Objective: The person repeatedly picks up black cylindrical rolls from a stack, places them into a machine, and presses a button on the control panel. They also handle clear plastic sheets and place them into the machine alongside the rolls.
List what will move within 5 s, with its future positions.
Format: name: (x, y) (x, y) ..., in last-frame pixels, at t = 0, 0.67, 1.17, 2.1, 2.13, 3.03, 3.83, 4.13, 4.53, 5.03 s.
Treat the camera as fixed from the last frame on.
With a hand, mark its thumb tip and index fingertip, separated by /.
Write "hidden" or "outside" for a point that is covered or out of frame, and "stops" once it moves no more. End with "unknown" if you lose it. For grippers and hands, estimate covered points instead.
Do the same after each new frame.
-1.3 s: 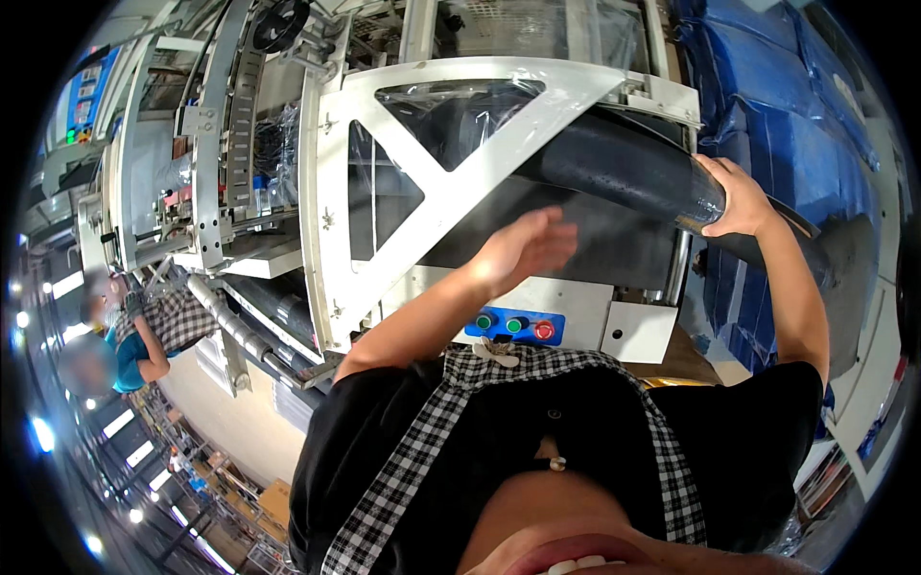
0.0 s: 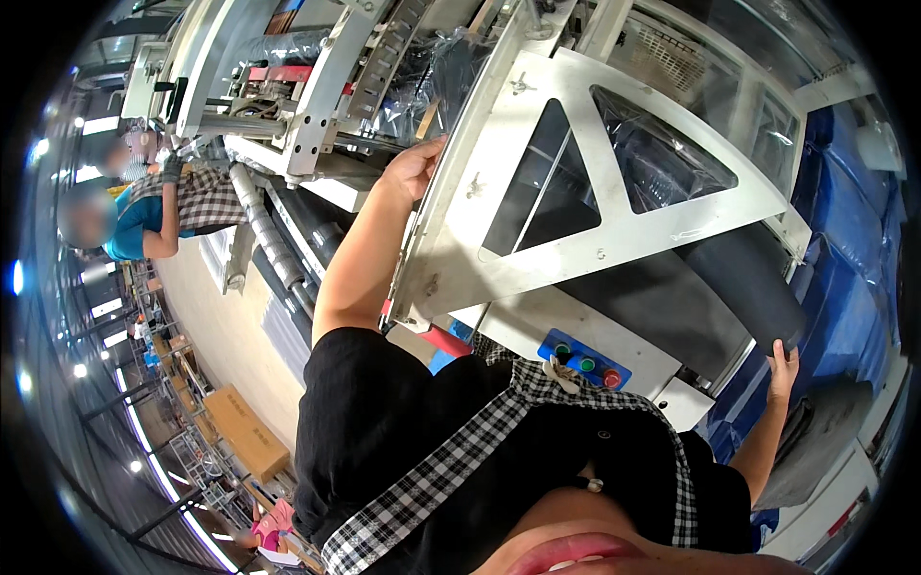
black cylindrical roll: (662, 175) (585, 172) (558, 162) (552, 169) (552, 169) hidden hidden hidden hidden hidden
black cylindrical roll: hidden hidden hidden hidden hidden (300, 314) (314, 260) (318, 259) (298, 284) (326, 395)
left hand: (444, 138)/(453, 142) (403, 132)/(413, 135) (418, 125)/(426, 129) (426, 132)/(438, 141) (426, 133)/(437, 143) (437, 176)/(452, 183) (346, 286)/(330, 294) (348, 280)/(332, 290) (312, 313)/(313, 316) (349, 454)/(354, 440)
right hand: (780, 339)/(783, 332) (739, 280)/(742, 275) (712, 260)/(711, 242) (680, 247)/(672, 240) (686, 246)/(679, 240) (579, 338)/(583, 340) (317, 288)/(299, 254) (316, 291)/(295, 257) (313, 292)/(298, 256) (324, 386)/(337, 404)

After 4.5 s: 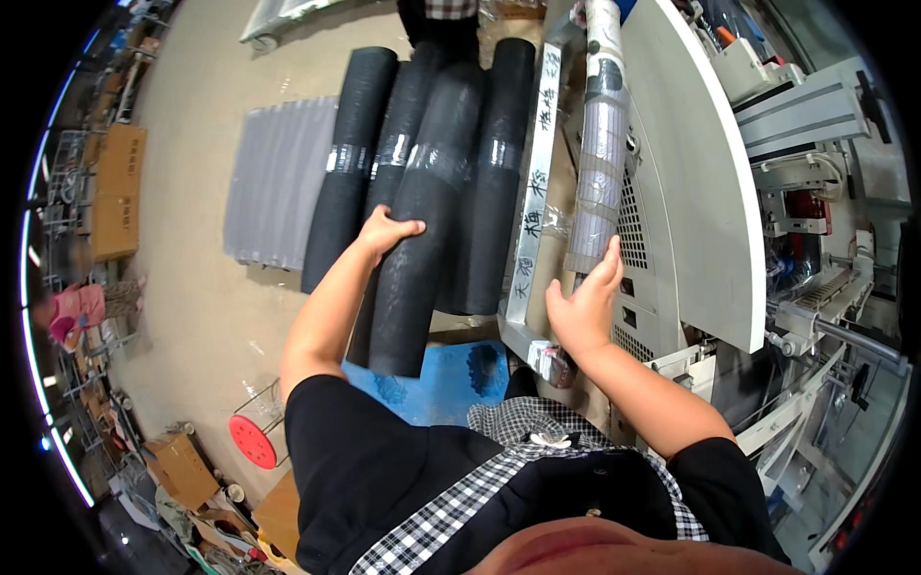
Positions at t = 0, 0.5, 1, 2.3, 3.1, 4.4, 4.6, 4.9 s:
black cylindrical roll: (435, 170) (441, 431) outside outside (714, 541) (730, 408) (734, 404) (736, 399)
clear plastic film: (803, 343) (803, 343) (803, 343) (803, 343) (803, 343) (793, 308) (786, 298) (777, 278)
left hand: (422, 230)/(396, 219) (432, 532)/(407, 490) outside (758, 550)/(733, 537) (735, 476)/(721, 484) (762, 314)/(759, 326) (753, 304)/(750, 314) (742, 275)/(744, 289)
right hand: (560, 279)/(620, 236) (467, 427)/(424, 437) outside outside (695, 556)/(727, 543) (703, 535)/(703, 533) (709, 525)/(708, 523) (721, 509)/(718, 506)

